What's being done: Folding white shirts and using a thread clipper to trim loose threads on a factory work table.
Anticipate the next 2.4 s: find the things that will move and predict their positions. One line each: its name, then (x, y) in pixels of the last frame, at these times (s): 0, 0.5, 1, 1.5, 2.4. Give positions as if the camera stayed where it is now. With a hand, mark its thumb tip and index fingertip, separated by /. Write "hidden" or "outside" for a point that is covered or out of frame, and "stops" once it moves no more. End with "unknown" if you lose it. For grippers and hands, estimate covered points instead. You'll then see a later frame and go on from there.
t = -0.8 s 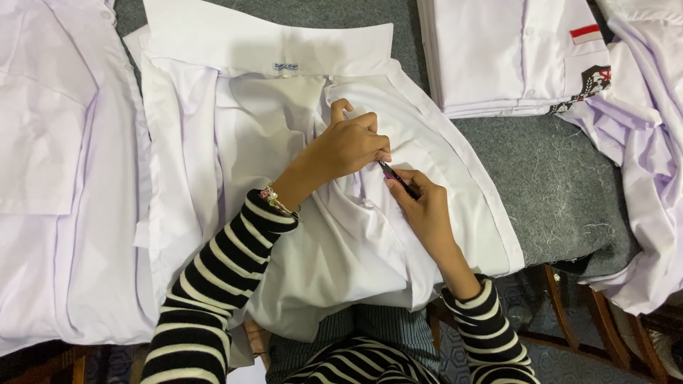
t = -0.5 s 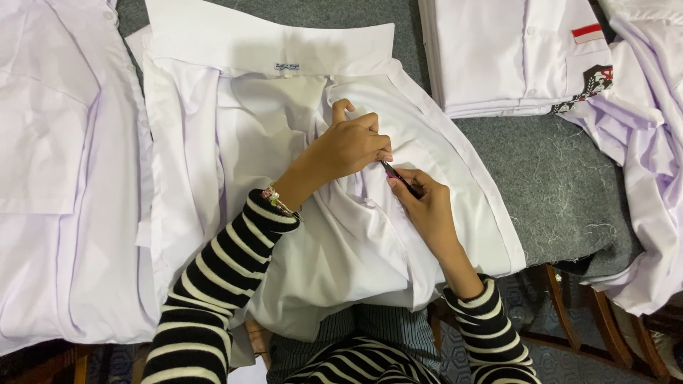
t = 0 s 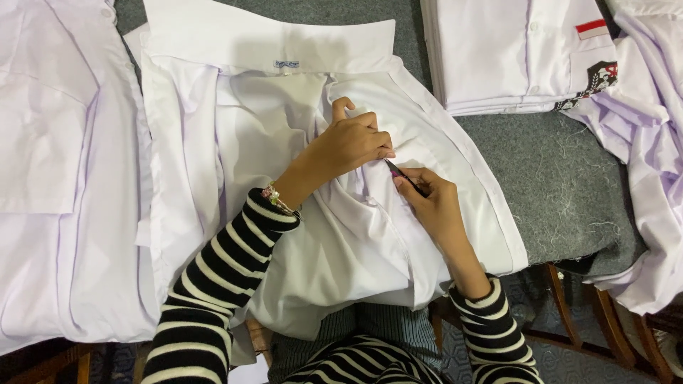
black and pink thread clipper: (406, 178) (414, 175) (404, 176) (432, 171) (441, 178)
left hand: (391, 152)/(378, 150) (391, 150)/(378, 148) (393, 154)/(379, 149) (398, 142)/(385, 140) (415, 159)/(416, 172)
right hand: (391, 178)/(396, 173) (401, 181)/(406, 173) (391, 175)/(394, 168) (415, 169)/(417, 162) (416, 168)/(417, 162)

